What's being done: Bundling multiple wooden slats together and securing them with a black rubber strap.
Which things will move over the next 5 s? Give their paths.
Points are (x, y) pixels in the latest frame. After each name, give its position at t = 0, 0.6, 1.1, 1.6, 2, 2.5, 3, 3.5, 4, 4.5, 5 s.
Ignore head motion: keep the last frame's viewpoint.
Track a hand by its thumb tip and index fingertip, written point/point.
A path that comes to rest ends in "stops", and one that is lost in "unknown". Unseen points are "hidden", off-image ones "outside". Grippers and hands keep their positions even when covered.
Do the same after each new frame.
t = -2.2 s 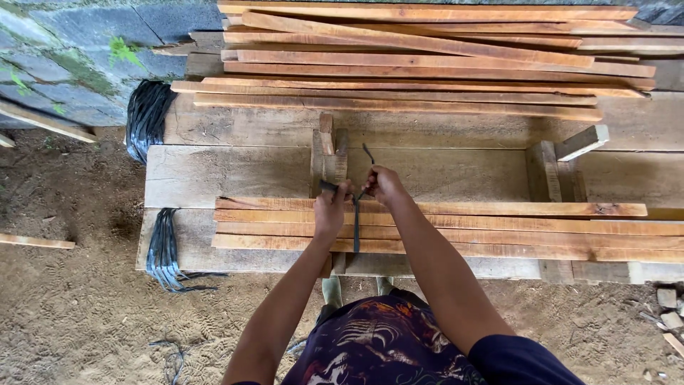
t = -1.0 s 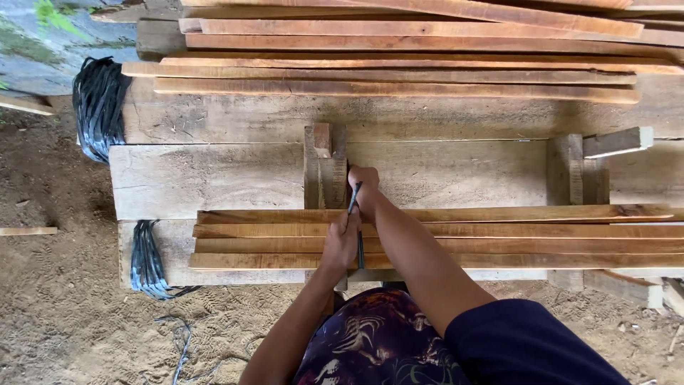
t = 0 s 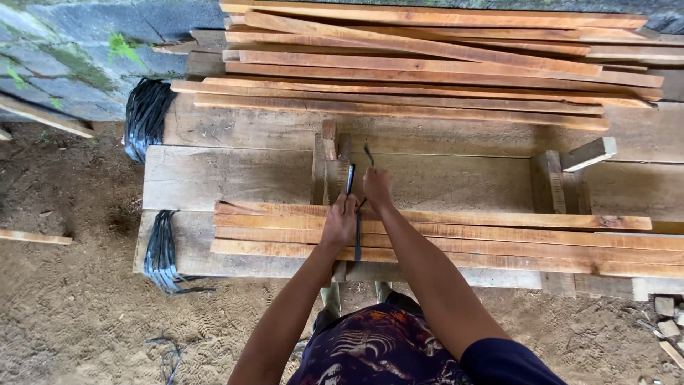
right hand: (370, 171)/(365, 183) (377, 167)/(372, 179) (375, 171)/(372, 179) (365, 184)/(366, 192) (356, 170)/(361, 180) (354, 173)/(361, 182) (361, 179)/(364, 189) (360, 175)/(365, 185) (367, 182)/(368, 188) (367, 175)/(367, 185) (379, 182)/(377, 193)

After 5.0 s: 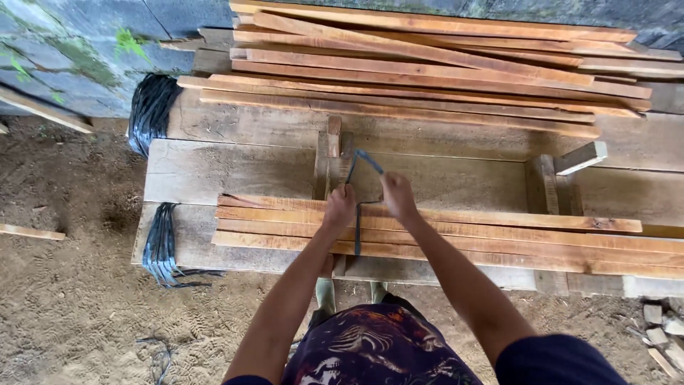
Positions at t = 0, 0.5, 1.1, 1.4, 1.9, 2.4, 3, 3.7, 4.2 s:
left hand: (349, 188)/(350, 200) (346, 182)/(350, 196) (351, 202)/(350, 201) (364, 191)/(362, 203) (363, 200)/(356, 213) (365, 199)/(364, 210) (368, 211)/(361, 206) (362, 211)/(359, 208) (359, 215)/(364, 208)
right hand: (381, 178)/(379, 188) (363, 227)/(362, 218) (362, 223)/(357, 211) (363, 221)/(357, 209) (366, 224)/(359, 211) (377, 220)/(370, 216) (354, 178)/(352, 181) (365, 216)/(363, 202) (367, 210)/(364, 204)

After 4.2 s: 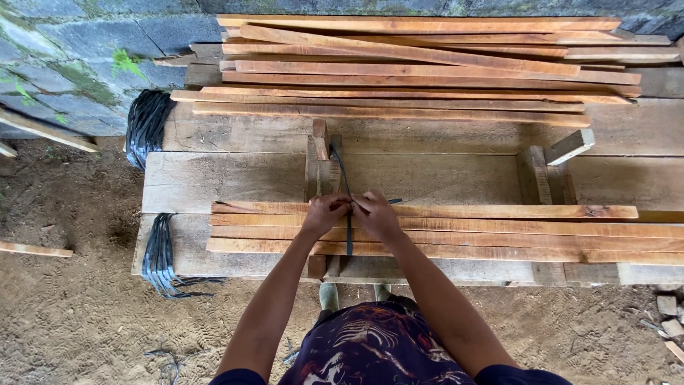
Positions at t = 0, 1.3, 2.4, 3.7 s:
left hand: (346, 206)/(350, 200) (347, 201)/(341, 198) (344, 204)/(345, 199) (349, 210)/(345, 215)
right hand: (354, 202)/(350, 196) (351, 201)/(348, 194) (348, 199)/(350, 200) (345, 176)/(355, 178)

